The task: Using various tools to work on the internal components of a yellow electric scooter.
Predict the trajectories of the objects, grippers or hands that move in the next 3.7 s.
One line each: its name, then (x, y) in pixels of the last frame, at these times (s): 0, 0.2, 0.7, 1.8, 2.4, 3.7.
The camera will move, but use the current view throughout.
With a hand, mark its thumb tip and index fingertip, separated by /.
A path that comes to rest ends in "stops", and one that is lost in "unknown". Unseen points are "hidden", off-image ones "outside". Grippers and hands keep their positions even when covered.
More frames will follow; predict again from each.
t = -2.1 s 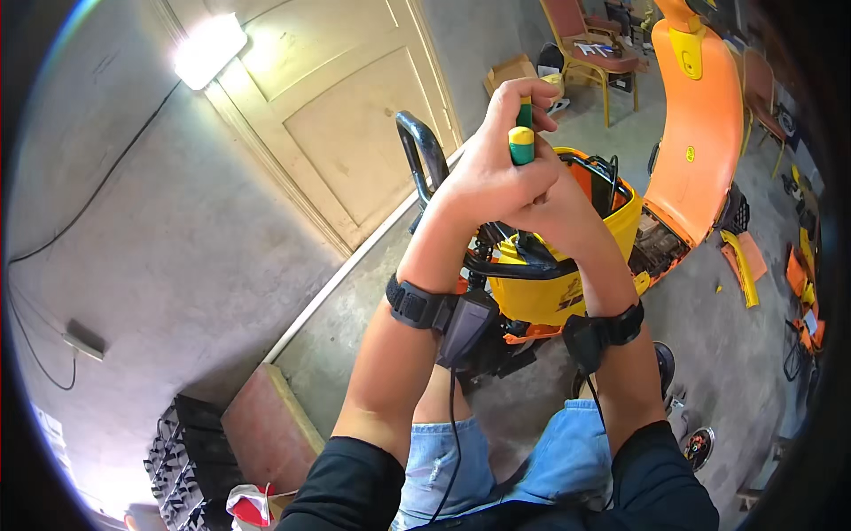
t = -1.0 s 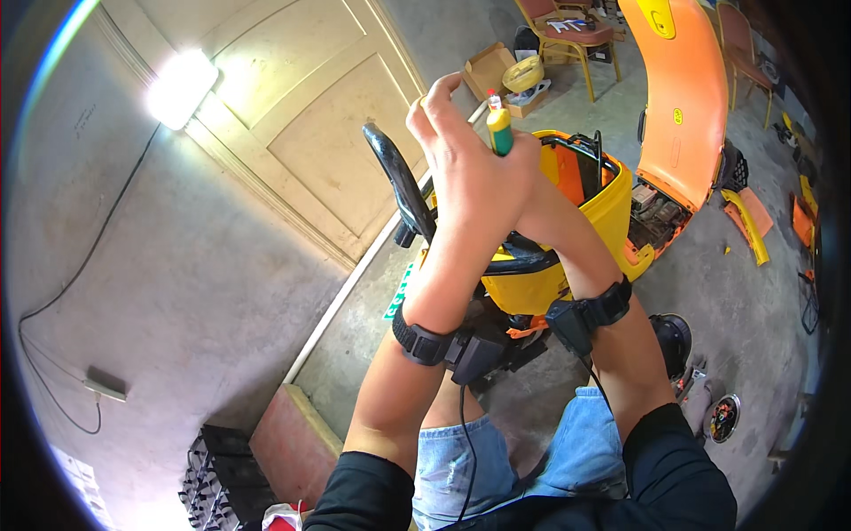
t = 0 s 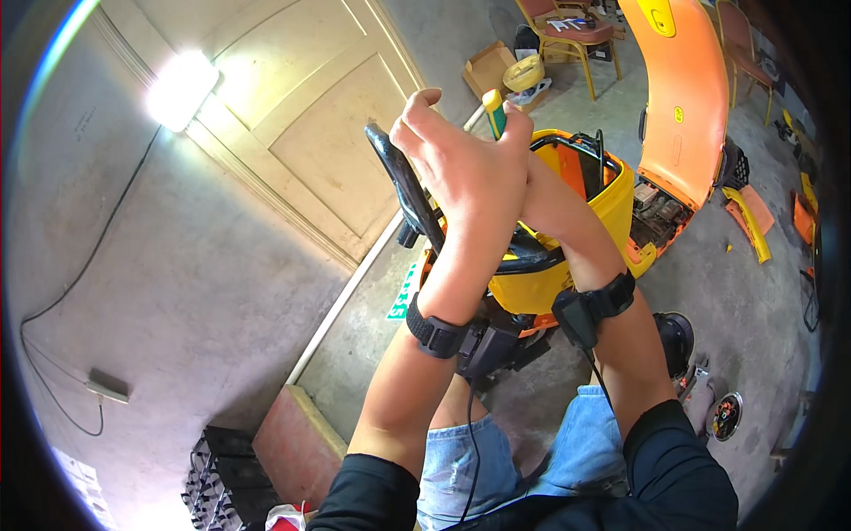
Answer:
green and yellow handled pliers: (496, 122) (498, 120) (488, 121) (526, 141) (511, 121) (480, 143)
left hand: (505, 114)/(424, 98) (508, 117)/(438, 95) (500, 122)/(453, 106) (545, 146)/(512, 102) (514, 123)/(478, 98) (488, 142)/(462, 74)
right hand: (482, 179)/(467, 161) (480, 185)/(470, 171) (473, 187)/(463, 166) (487, 206)/(482, 159) (484, 194)/(476, 170) (476, 210)/(469, 144)

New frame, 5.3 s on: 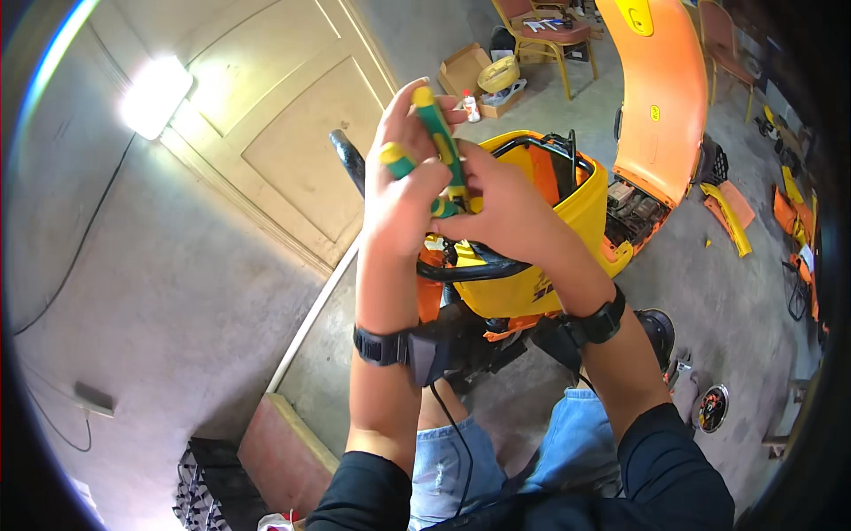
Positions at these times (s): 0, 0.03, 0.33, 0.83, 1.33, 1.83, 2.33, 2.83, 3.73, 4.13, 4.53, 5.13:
green and yellow handled pliers: (444, 166) (440, 165) (415, 166) (418, 140) (426, 139) (424, 138) (428, 141) (421, 152) (453, 130) (471, 133) (456, 134) (447, 140)
left hand: (443, 165)/(434, 84) (439, 169)/(422, 87) (434, 171)/(404, 111) (445, 145)/(439, 120) (449, 161)/(458, 98) (451, 136)/(408, 93) (453, 131)/(421, 90) (472, 132)/(406, 78) (463, 147)/(390, 89) (455, 123)/(385, 81) (476, 131)/(370, 99) (466, 144)/(403, 96)
right hand: (436, 221)/(446, 162) (435, 227)/(441, 165) (445, 240)/(425, 169) (457, 225)/(448, 168) (443, 221)/(453, 157) (447, 223)/(441, 163) (436, 219)/(437, 127) (442, 221)/(442, 136) (448, 178)/(471, 129) (468, 186)/(470, 140) (463, 204)/(457, 159) (455, 221)/(448, 168)

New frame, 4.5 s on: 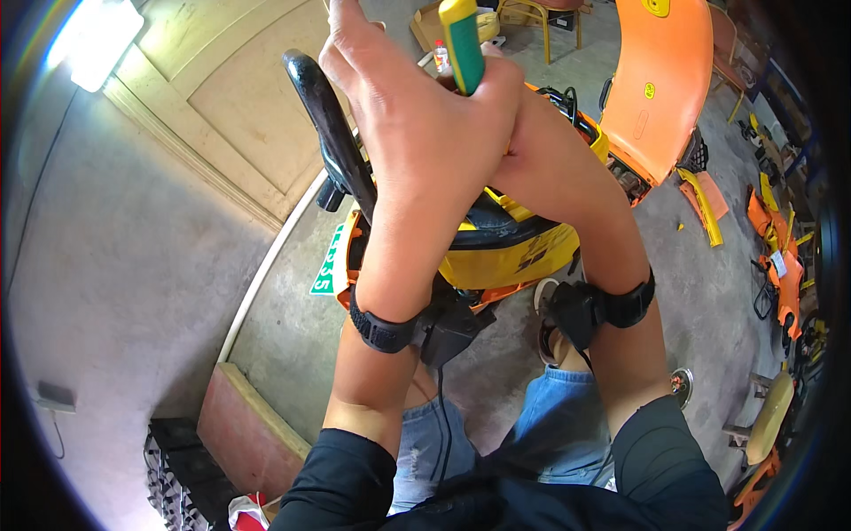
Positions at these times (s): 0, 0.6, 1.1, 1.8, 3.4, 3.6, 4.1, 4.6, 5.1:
green and yellow handled pliers: (464, 56) (455, 61) (476, 71) (482, 80) (489, 55) (483, 58) (399, 43) (543, 38) (765, 358)
left hand: (494, 56)/(347, 2) (480, 70)/outside (499, 100)/outside (437, 45)/outside (346, 58)/(349, 57) (353, 59)/(344, 57) (303, 70)/(304, 60) (319, 77)/(316, 67) (338, 69)/(333, 63)
right hand: (457, 152)/(454, 93) (446, 173)/(439, 104) (450, 174)/(443, 87) (462, 137)/(437, 53) (423, 53)/(440, 26) (424, 56)/(462, 24) (392, 74)/(503, 33) (526, 31)/(576, 7) (705, 281)/(730, 250)

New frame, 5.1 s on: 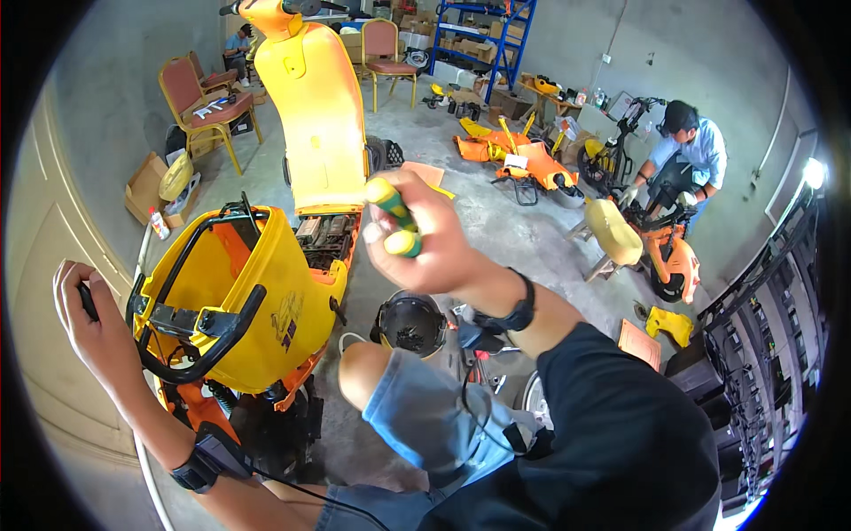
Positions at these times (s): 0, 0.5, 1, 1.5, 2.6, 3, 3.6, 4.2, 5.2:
green and yellow handled pliers: (396, 223) (488, 358) (463, 379) (462, 386) (477, 380) stops
right hand: (373, 235)/(369, 202) (506, 374)/(508, 370) (462, 386)/(459, 379) (450, 392)/(449, 387) (529, 383)/(531, 381) (573, 381)/(579, 381) (545, 326)/(542, 316) (388, 359)/(373, 353) (579, 310)/(576, 320)

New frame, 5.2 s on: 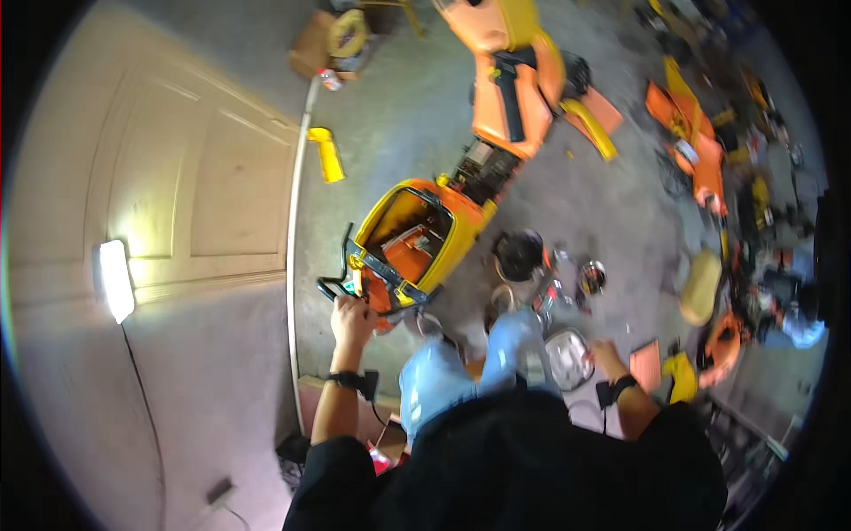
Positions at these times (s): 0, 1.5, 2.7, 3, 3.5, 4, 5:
metal T-handle socket wrench: hidden hidden (703, 291) (703, 291) (689, 296) (713, 311) (729, 266)
left hand: (369, 309)/(366, 311) (445, 282)/(433, 279) (636, 278)/(633, 277) (641, 325)/(634, 328) (626, 288)/(621, 283) (639, 377)/(628, 378) (613, 420)/(612, 415)
right hand: (590, 344)/(586, 346) (594, 425)/(591, 426) (705, 345)/(702, 346) (693, 319)/(690, 319) (677, 310)/(675, 307) (722, 309)/(721, 311) (747, 271)/(745, 268)

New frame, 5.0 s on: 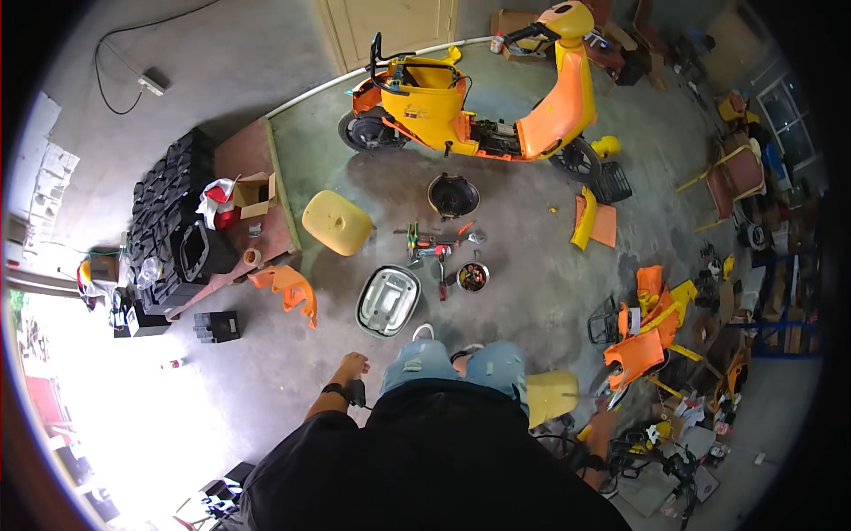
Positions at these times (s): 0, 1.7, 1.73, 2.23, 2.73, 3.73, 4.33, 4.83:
metal T-handle socket wrench: (585, 396) (437, 83) (431, 81) (412, 71) (411, 70) (414, 75) (417, 68) (402, 54)
left hand: (363, 357)/(367, 359) (299, 136)/(304, 138) (295, 137)/(301, 139) (288, 236)/(291, 243) (274, 121)/(279, 124) (269, 137)/(271, 142) (279, 127)/(281, 132) (276, 133)/(276, 138)
right hand: (601, 406)/(601, 405) (444, 60)/(449, 65) (438, 57)/(443, 62) (411, 56)/(417, 57) (415, 56)/(421, 59) (408, 58)/(411, 61) (411, 54)/(417, 57) (395, 52)/(396, 63)

